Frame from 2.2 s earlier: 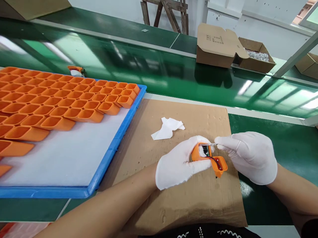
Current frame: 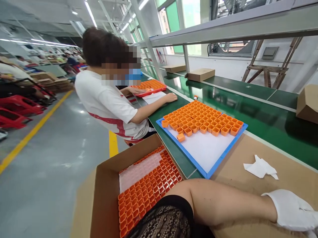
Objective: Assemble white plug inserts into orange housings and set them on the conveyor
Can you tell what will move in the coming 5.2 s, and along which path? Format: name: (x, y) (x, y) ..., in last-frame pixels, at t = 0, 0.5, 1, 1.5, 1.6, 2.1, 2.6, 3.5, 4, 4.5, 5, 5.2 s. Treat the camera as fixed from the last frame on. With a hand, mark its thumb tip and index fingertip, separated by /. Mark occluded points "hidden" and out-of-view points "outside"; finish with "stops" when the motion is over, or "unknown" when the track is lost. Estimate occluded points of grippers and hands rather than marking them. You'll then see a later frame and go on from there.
metal tweezers: hidden hidden outside (313, 146) (313, 146) (300, 184) outside (290, 185) (286, 180) (281, 177) (296, 174) (307, 177)
orange housing with fitted plug insert: hidden hidden outside outside outside outside outside outside outside (274, 128) (279, 128) (301, 159)

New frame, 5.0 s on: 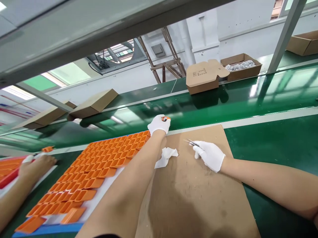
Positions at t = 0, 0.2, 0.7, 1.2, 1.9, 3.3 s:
metal tweezers: (193, 143) (199, 139) (194, 155) (194, 159) stops
orange housing with fitted plug insert: (165, 119) (171, 140) (164, 161) (163, 161) (166, 162) (170, 169)
left hand: (171, 119)/(167, 118) (178, 140)/(173, 132) (177, 162)/(179, 152) (179, 165)/(181, 162) (181, 164)/(181, 156) (186, 169)/(188, 160)
right hand: (194, 148)/(189, 146) (198, 143)/(195, 137) (199, 156)/(192, 154) (204, 162)/(193, 159) (205, 158)/(193, 157) (189, 162)/(193, 167)

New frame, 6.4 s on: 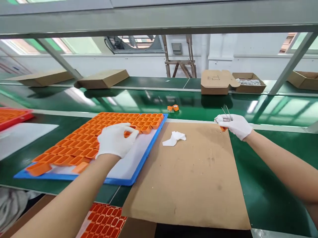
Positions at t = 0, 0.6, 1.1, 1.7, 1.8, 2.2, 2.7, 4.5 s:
metal tweezers: (227, 114) (214, 141) (213, 144) (222, 144) (223, 146) (221, 157) (220, 161) (212, 167)
orange plastic housing: (128, 134) (197, 149) (194, 151) (197, 148) (198, 148) (200, 149) (202, 152) (207, 156)
white plug insert with wired orange cap: (222, 126) (209, 148) (207, 146) (219, 142) (221, 143) (218, 150) (216, 154) hidden
left hand: (145, 131)/(140, 135) (206, 140)/(204, 148) (204, 144)/(200, 153) (202, 152)/(202, 137) (203, 153)/(201, 137) (206, 154)/(202, 144) (205, 156)/(206, 147) (214, 165)/(211, 151)
right hand: (218, 123)/(219, 123) (208, 145)/(205, 140) (207, 150)/(202, 147) (231, 140)/(215, 136) (234, 142)/(218, 138) (231, 146)/(219, 147) (231, 149)/(218, 151) (228, 156)/(221, 162)

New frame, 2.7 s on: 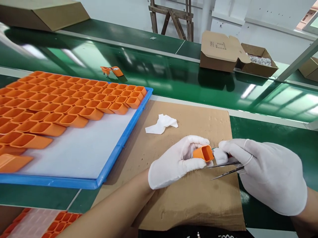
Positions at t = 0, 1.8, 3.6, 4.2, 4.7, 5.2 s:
metal tweezers: (228, 169) (215, 173) (222, 170) (214, 159) (214, 143) (214, 130)
orange plastic housing: (203, 154) (208, 158) (195, 150) (191, 146) (196, 147) (193, 142)
white plug insert with wired orange cap: (221, 156) hidden (202, 149) (198, 141) (205, 152) (205, 144)
left hand: (208, 161)/(208, 147) (217, 171)/(213, 151) (207, 165)/(197, 141) (206, 164)/(198, 136) (211, 162)/(196, 132) (209, 154)/(197, 128)
right hand: (245, 154)/(225, 154) (237, 162)/(226, 166) (217, 149)/(203, 147) (210, 148)/(194, 145) unknown

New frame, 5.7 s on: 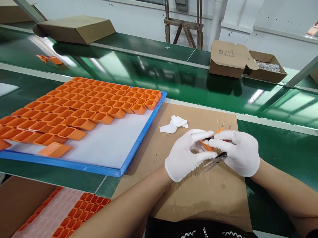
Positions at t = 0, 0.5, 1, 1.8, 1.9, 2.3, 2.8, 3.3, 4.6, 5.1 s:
metal tweezers: (216, 161) (221, 124) (222, 126) (227, 130) (226, 131) (238, 130) (227, 167) (226, 136) (227, 147) (235, 121)
orange plastic housing: (207, 145) (200, 139) (200, 126) (209, 134) (209, 135) (205, 135) (209, 141) (208, 142) (211, 146) (212, 140)
white plug insert with wired orange cap: (216, 136) (207, 135) (205, 120) (215, 132) (215, 133) (211, 135) (210, 140) hidden (214, 145) (218, 141)
left hand: (214, 153)/(213, 134) (205, 141)/(204, 138) (204, 129)/(203, 127) (210, 139)/(206, 120) (209, 140)/(206, 122) (211, 143)/(209, 125) (215, 148)/(208, 121) (218, 148)/(204, 123) (220, 154)/(213, 139) (218, 149)/(211, 134)
right hand: (214, 144)/(204, 142) (218, 125)/(215, 118) unknown

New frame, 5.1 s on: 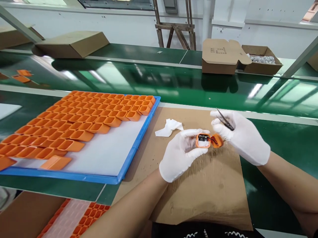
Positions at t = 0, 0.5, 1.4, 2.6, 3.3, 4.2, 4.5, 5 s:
metal tweezers: (225, 120) (216, 134) (207, 144) (210, 135) (211, 137) (211, 146) (211, 146) (211, 141)
orange plastic housing: (203, 141) (197, 140) (200, 149) (193, 139) (195, 140) (196, 142) stops
white plug insert with wired orange cap: (209, 141) (205, 144) (207, 152) (197, 133) stops
left hand: (210, 149)/(202, 135) (200, 147)/(204, 134) (204, 157)/(206, 140) (196, 141)/(194, 137) (197, 142)/(196, 139) (196, 142)/(197, 147) (196, 143)/(198, 147) (199, 144)/(200, 146)
right hand: (208, 126)/(211, 117) (228, 128)/(219, 134) (229, 134)/(221, 147) (232, 134)/(225, 139) (236, 137)/(232, 145) (235, 146)/(233, 155) (235, 145)/(231, 154) (238, 144)/(232, 152)

